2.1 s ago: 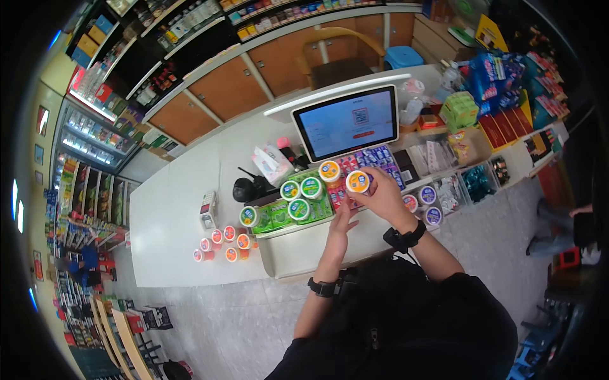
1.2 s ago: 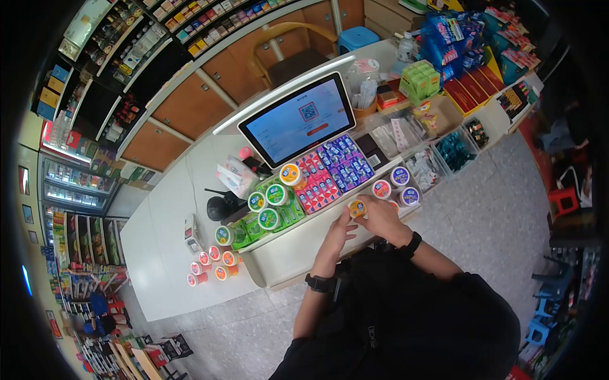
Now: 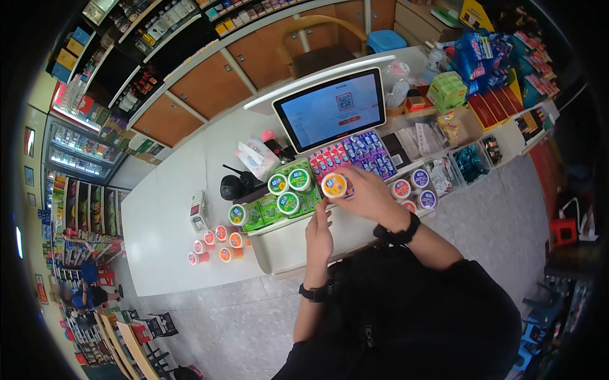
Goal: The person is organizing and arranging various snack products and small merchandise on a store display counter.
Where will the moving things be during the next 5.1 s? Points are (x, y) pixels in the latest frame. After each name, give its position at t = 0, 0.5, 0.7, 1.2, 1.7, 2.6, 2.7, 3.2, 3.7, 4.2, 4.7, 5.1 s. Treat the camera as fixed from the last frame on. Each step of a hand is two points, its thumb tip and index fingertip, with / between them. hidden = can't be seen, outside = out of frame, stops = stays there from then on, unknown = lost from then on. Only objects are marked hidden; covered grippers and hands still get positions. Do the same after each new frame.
yellow-lid gum bottle: (335, 186) (377, 227) (379, 226) (378, 223) stops
green-lid gum bottle: (288, 203) (288, 203) (288, 203) (288, 203) (288, 203) (350, 223) (352, 221) (350, 213) stops
green-lid gum bottle: (299, 180) (299, 180) (299, 180) (299, 180) (299, 180) (299, 180) (299, 180) (299, 180) (299, 180) (307, 202) (344, 243) (353, 236)
left hand: (316, 206)/(325, 202) (360, 215)/(367, 226) (369, 214)/(370, 222) (328, 221)/(337, 226) (281, 246)/(296, 245) (334, 225)/(340, 226) (341, 223)/(343, 222) (337, 214)/(336, 215) (296, 222)/(308, 222) (277, 225)/(300, 221) (323, 234)/(335, 238) (335, 234)/(345, 234)
right hand: (335, 199)/(337, 175) (383, 238)/(382, 217) (387, 235)/(385, 215) (369, 232)/(368, 213) (295, 224)/(301, 196) (345, 234)/(354, 213) (348, 231)/(356, 211) (354, 228)/(357, 205) (313, 201)/(322, 172) (301, 217)/(309, 190) (345, 255)/(346, 233) (355, 249)/(359, 227)

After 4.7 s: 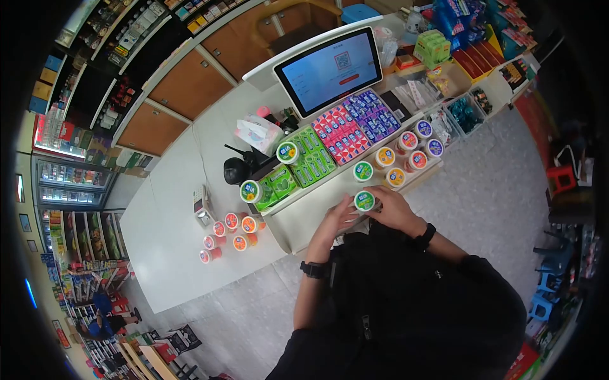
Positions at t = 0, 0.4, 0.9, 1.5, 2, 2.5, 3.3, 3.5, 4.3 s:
green-lid gum bottle: (364, 201) (372, 194) hidden hidden hidden hidden (373, 193) stops
green-and-yellow-lid gum bottle: (287, 153) (287, 153) (287, 153) (305, 169) (337, 187) (345, 188) (340, 186) stops
green-and-yellow-lid gum bottle: (251, 192) (251, 192) (251, 192) (251, 192) (251, 192) (251, 192) (281, 214) (325, 216) (352, 204)
left hand: (343, 194)/(353, 199) (356, 192)/(362, 194) (306, 193)/(318, 191) (290, 203)/(308, 195) (318, 197)/(333, 200) (290, 204)/(303, 205) (258, 229)/(272, 214) (307, 223)/(315, 217) (345, 205)/(328, 200)
right hand: (369, 213)/(365, 190) (376, 206)/(376, 183) (322, 181)/(320, 153) (309, 183)/(307, 152) (339, 199)/(335, 174) (345, 198)/(339, 175) (297, 240)/(293, 208) (332, 236)/(330, 210) (372, 215)/(376, 192)

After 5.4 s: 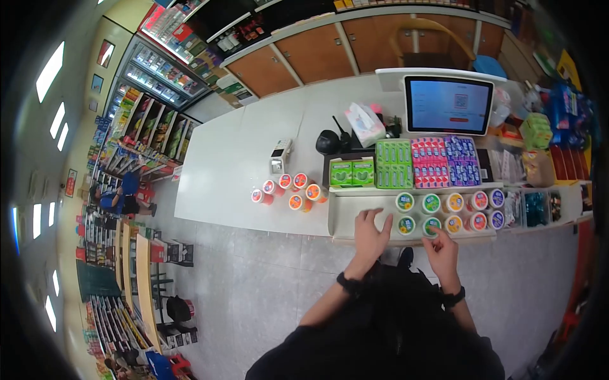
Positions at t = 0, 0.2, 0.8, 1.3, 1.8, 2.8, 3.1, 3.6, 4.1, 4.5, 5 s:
pink-lid gum bottle: (269, 187) (269, 187) (269, 187) (271, 187) (279, 188) (379, 201) stops
pink-lid gum bottle: (259, 197) (259, 197) (259, 197) (259, 197) (259, 197) (259, 197) (259, 197) (259, 197) (259, 196) (261, 185) (357, 215)
left hand: (390, 216)/(380, 208) (360, 228)/(353, 223) (262, 212)/(265, 214) (252, 201)/(257, 201) (264, 188)/(270, 183) (365, 192)/(369, 198) (333, 194)/(340, 198) (248, 199)/(255, 202) (240, 195)/(254, 198) (229, 181)/(250, 182) (333, 198)/(347, 208)
right hand: (425, 240)/(431, 229) (407, 242)/(410, 233) (286, 212)/(288, 197) (268, 193)/(269, 179) (272, 195)/(276, 175) (374, 213)/(381, 193) (364, 206)/(373, 192) (259, 196)/(262, 188) (258, 201)/(260, 191) (262, 199)/(262, 177) (354, 238)/(363, 217)

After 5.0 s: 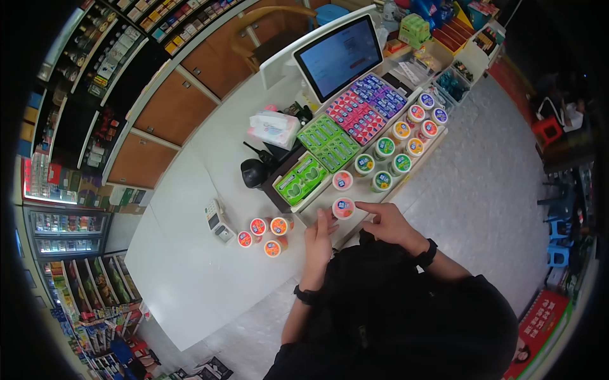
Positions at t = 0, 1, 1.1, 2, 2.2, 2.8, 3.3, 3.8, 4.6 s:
pink-lid gum bottle: (344, 208) (359, 198) stops
orange-lid gum bottle: (273, 248) (273, 248) (273, 248) (308, 220) (323, 204) (328, 195) stops
orange-lid gum bottle: (280, 226) (280, 226) (280, 226) (280, 226) (280, 226) (280, 226) (280, 224) (284, 227) (344, 216)
left hand: (315, 211)/(329, 211) (253, 248)/(266, 247) (248, 254)/(257, 252) (283, 224)/(297, 225) (305, 203)/(317, 205) (281, 214)/(299, 219) (265, 233)/(275, 231) (262, 237)/(276, 235) (339, 221)/(338, 221)
right hand: (364, 226)/(353, 204) (297, 245)/(294, 228) (288, 252)/(283, 234) (311, 251)/(308, 212) (327, 229)/(334, 198) (330, 223)/(332, 200) (284, 247)/(277, 230) (289, 243)/(275, 219) (350, 233)/(356, 228)

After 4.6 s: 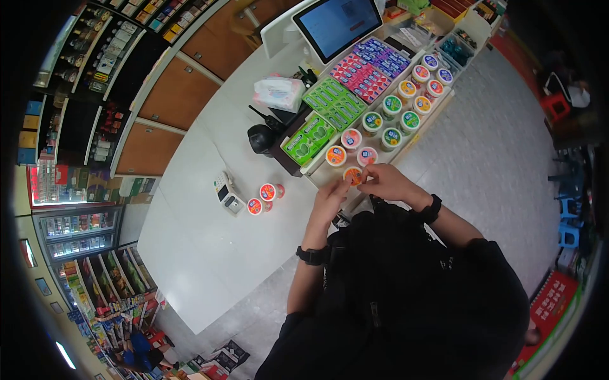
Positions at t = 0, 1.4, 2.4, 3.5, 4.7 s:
red-lid gum bottle: (268, 192) (269, 187) (322, 174) stops
red-lid gum bottle: (256, 206) (256, 206) (256, 206) (250, 206) (333, 189)
left hand: (348, 179)/(348, 182) (257, 199)/(266, 192) (311, 174)/(322, 173) (238, 214)/(253, 210) (313, 187)/(325, 194)
right hand: (360, 191)/(367, 187) (266, 189)/(270, 176) (320, 173)/(321, 166) (243, 196)/(252, 197) (333, 185)/(336, 176)

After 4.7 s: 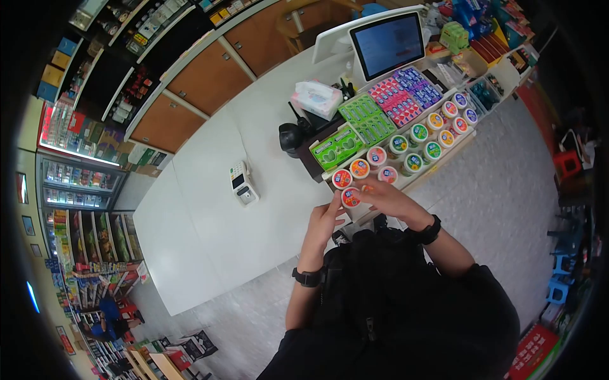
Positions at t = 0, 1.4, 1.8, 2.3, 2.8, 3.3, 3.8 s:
left hand: (336, 190)/(342, 201) (386, 195)/(379, 176) (386, 192)/(376, 179) (371, 196)/(356, 187) (366, 196)/(351, 190) (345, 207)/(339, 211) (311, 275)/(311, 279)
right hand: (355, 191)/(357, 186) (412, 173)/(417, 152) (426, 165)/(432, 142) (432, 158)/(435, 139) (417, 165)/(417, 151) (410, 165)/(409, 159) (330, 243)/(330, 238)

